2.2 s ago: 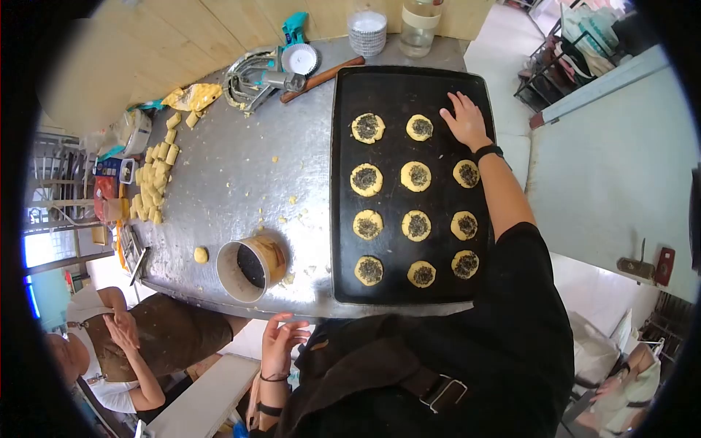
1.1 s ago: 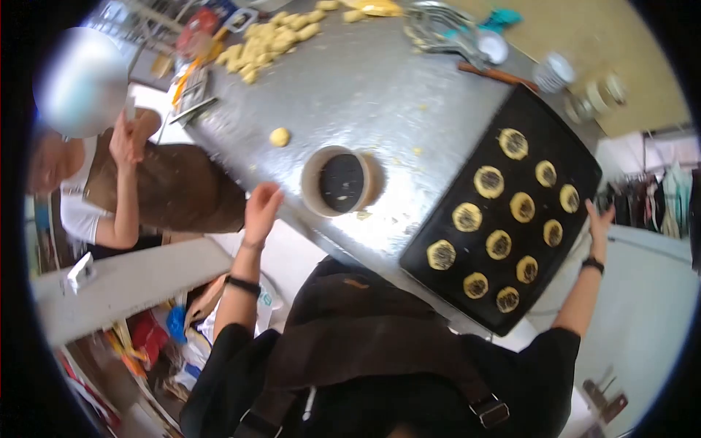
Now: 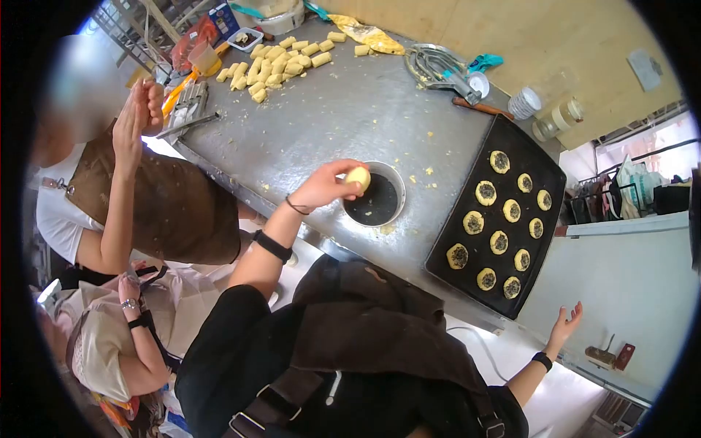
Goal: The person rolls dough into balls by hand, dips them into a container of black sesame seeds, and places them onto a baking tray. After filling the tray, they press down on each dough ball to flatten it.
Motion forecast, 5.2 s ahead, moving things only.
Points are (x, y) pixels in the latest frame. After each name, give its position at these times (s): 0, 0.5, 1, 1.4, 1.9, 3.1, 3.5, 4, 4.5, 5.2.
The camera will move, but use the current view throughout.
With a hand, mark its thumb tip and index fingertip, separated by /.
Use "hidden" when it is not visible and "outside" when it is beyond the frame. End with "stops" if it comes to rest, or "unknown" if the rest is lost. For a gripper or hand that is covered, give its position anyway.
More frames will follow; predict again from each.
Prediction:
yellow dough ball: (357, 178) (378, 187) (438, 210) (477, 248) (575, 301) (534, 340) (549, 356) (671, 279) (557, 105) (509, 126)
left hand: (362, 187)/(369, 169) (375, 200)/(378, 192) (440, 213)/(443, 176) (469, 240)/(478, 212) (445, 225)/(448, 219) (502, 281)/(492, 277) (507, 284)/(500, 282) (494, 272)/(498, 272) (433, 248)/(441, 239) (427, 199)/(432, 189)
right hand: (565, 309)/(580, 303) (568, 316)/(576, 314) (551, 319)/(565, 287) (470, 259)/(481, 229) (570, 303)/(579, 298) (531, 340)/(537, 339) (544, 357)/(554, 355) (667, 284)/(680, 274) (549, 110)/(555, 98) (502, 127)/(511, 113)

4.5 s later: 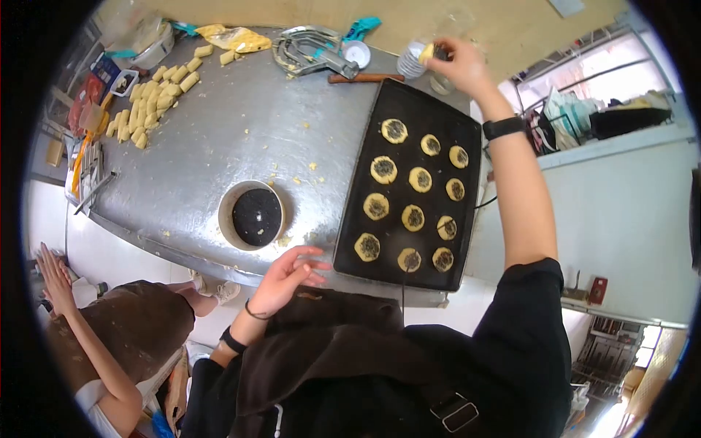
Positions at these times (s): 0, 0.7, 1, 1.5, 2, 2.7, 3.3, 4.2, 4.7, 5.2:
yellow dough ball: (434, 53) (394, 88) (395, 93) (398, 101) stops
yellow dough piece: (141, 141) (141, 141) (141, 141) (141, 141) (141, 141) (141, 138) (160, 153) (192, 242) (211, 252) (190, 219)
left hand: (309, 266)/(319, 251) (287, 215)/(294, 200) (297, 206)/(304, 195) (291, 200)/(297, 191) (216, 184)/(223, 178) (146, 135)/(126, 138) (158, 147)/(154, 147) (159, 210)/(184, 208) (200, 229)/(222, 223) (175, 201)/(181, 207)
right hand: (425, 61)/(435, 45) (389, 93)/(396, 75) (380, 91)/(391, 73) (400, 102)/(414, 101) (414, 89)/(423, 85) (493, 225)/(483, 177) (283, 185)/(297, 144) (167, 274)/(171, 222) (192, 226)/(193, 196) (242, 221)/(237, 201)

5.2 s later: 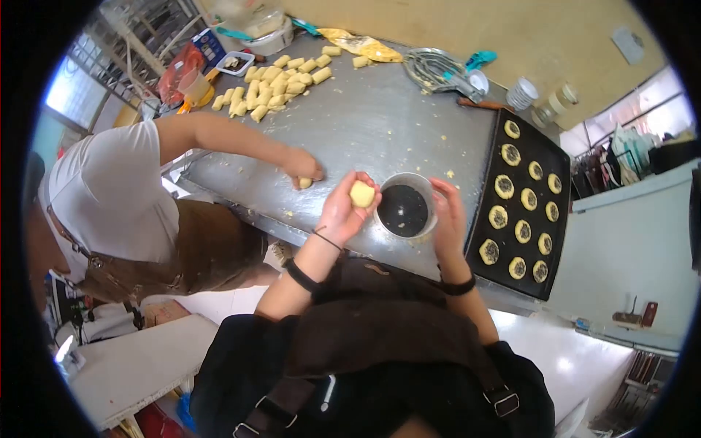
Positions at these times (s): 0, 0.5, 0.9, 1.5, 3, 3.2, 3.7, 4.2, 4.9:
yellow dough piece: (361, 194) (326, 117) hidden hidden (342, 226) (327, 234) (287, 255) (317, 257) (314, 259)
left hand: (354, 172)/(364, 178) (320, 100)/(319, 96) (289, 102)/(270, 107) (282, 105)/(272, 110) (318, 198)/(358, 194) (302, 218)/(347, 209) (241, 230)/(271, 197) (292, 224)/(296, 181) (275, 234)/(257, 184)
right hand: (437, 200)/(434, 182) (490, 198)/(485, 187) (496, 199)/(494, 193) (495, 193)/(493, 188) (325, 229)/(322, 210) (319, 238)/(322, 233) (304, 327)/(273, 278) (329, 305)/(300, 238) (365, 231)/(345, 167)

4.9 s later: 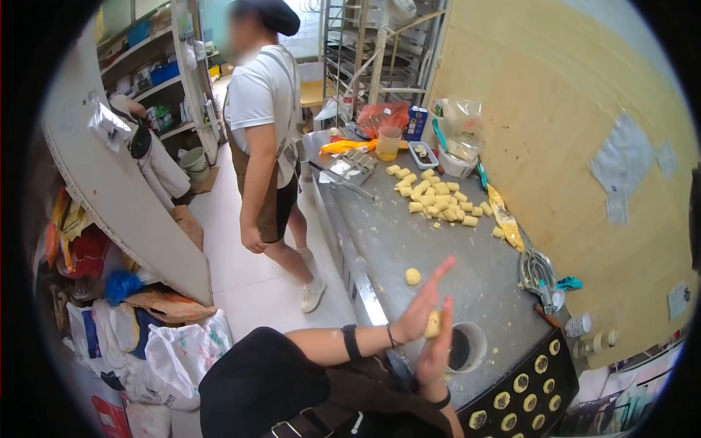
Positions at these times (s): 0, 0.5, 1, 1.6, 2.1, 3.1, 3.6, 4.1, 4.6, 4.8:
yellow dough piece: (433, 324) (465, 323) (469, 305) (440, 301) (437, 307) (433, 310) (431, 311) (448, 311) (466, 309) (489, 319)
left hand: (439, 293)/(447, 261) (477, 303)/(487, 302) (447, 284)/(453, 280) (432, 285)/(450, 293) (437, 289)/(449, 298) (447, 329)/(443, 327) (437, 281)/(454, 284) (449, 309)/(459, 314) (472, 289)/(481, 273) (481, 313)/(497, 295)
right hand: (482, 328)/(486, 292) (479, 311)/(466, 293) (486, 298)/(477, 293) (436, 293)/(436, 297) (451, 295)/(458, 286) (457, 318)/(439, 306) (438, 318)/(448, 292) (449, 311)/(454, 297) (483, 316)/(497, 288) (521, 311)/(526, 287)

